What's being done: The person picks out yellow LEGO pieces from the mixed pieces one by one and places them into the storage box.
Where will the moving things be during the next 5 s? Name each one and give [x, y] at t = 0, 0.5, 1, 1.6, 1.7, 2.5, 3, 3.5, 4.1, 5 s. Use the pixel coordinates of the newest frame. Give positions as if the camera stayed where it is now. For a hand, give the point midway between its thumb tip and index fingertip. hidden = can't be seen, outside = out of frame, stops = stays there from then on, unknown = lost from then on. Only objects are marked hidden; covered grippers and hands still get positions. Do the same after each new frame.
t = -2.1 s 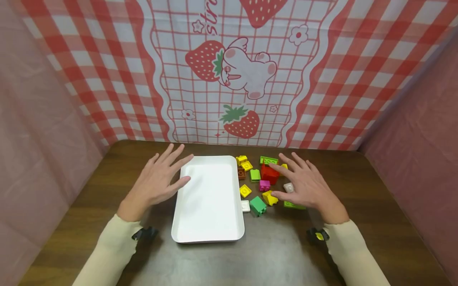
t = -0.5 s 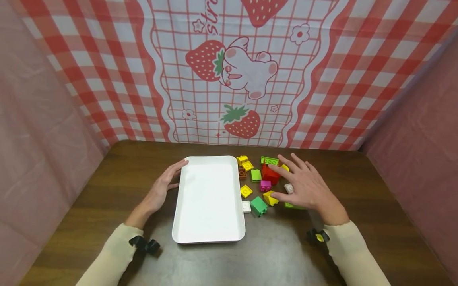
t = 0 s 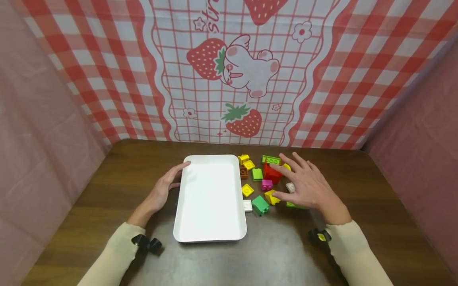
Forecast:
left hand: [188, 167] [188, 167] [191, 172] [193, 179] stops

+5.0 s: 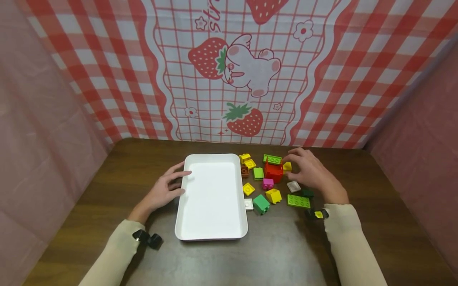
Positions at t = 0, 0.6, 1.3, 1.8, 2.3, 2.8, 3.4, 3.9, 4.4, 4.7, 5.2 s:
yellow sloped LEGO brick: [287, 167] [287, 167] [289, 171] [289, 172] [289, 172] [293, 168] [291, 168] [290, 166] [289, 163] [287, 161] [278, 158]
right hand: [288, 170] [289, 171] [288, 176] [288, 176] [288, 176] [291, 174] [288, 173] [287, 172] [286, 170] [284, 168] [275, 164]

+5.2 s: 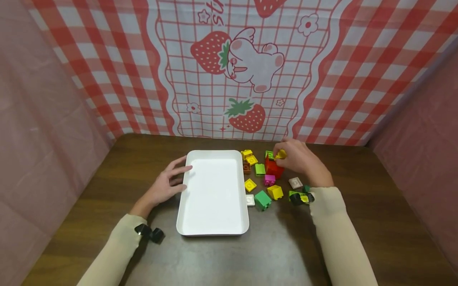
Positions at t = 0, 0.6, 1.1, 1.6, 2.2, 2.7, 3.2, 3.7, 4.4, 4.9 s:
yellow sloped LEGO brick: [281, 154] [267, 150] [257, 148] [249, 148] [238, 147] [233, 154] [229, 163] [226, 170] stops
right hand: [278, 161] [265, 157] [256, 154] [247, 154] [236, 154] [232, 160] [229, 170] [228, 176] stops

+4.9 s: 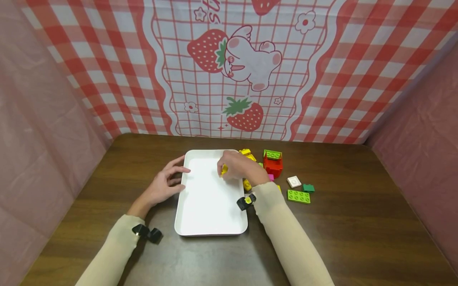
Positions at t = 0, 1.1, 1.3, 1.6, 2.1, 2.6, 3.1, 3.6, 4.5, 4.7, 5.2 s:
right hand: [226, 178] [225, 177] [224, 177] [224, 174] [225, 169] [232, 167] [242, 168] [253, 172] [267, 176] [269, 177] [274, 177]

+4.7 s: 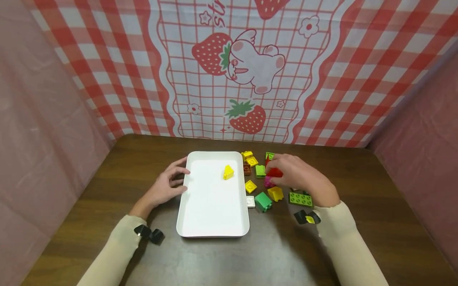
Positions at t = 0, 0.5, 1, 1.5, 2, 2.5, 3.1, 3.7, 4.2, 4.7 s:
right hand: [272, 180] [276, 179] [273, 183] [273, 188] [273, 193] [273, 196] [272, 199] stops

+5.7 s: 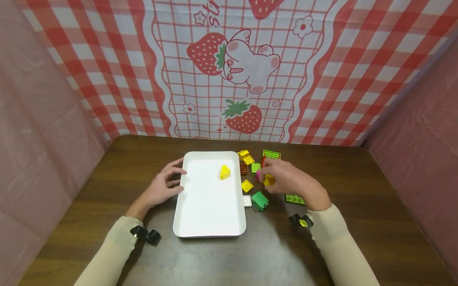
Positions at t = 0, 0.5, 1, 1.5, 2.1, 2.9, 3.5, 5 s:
yellow square LEGO brick: [269, 180] [268, 176] [266, 172] [265, 172] [264, 164] [260, 159] [254, 162] [238, 160]
right hand: [266, 188] [265, 181] [263, 176] [263, 177] [261, 169] [258, 166] [251, 168] [236, 168]

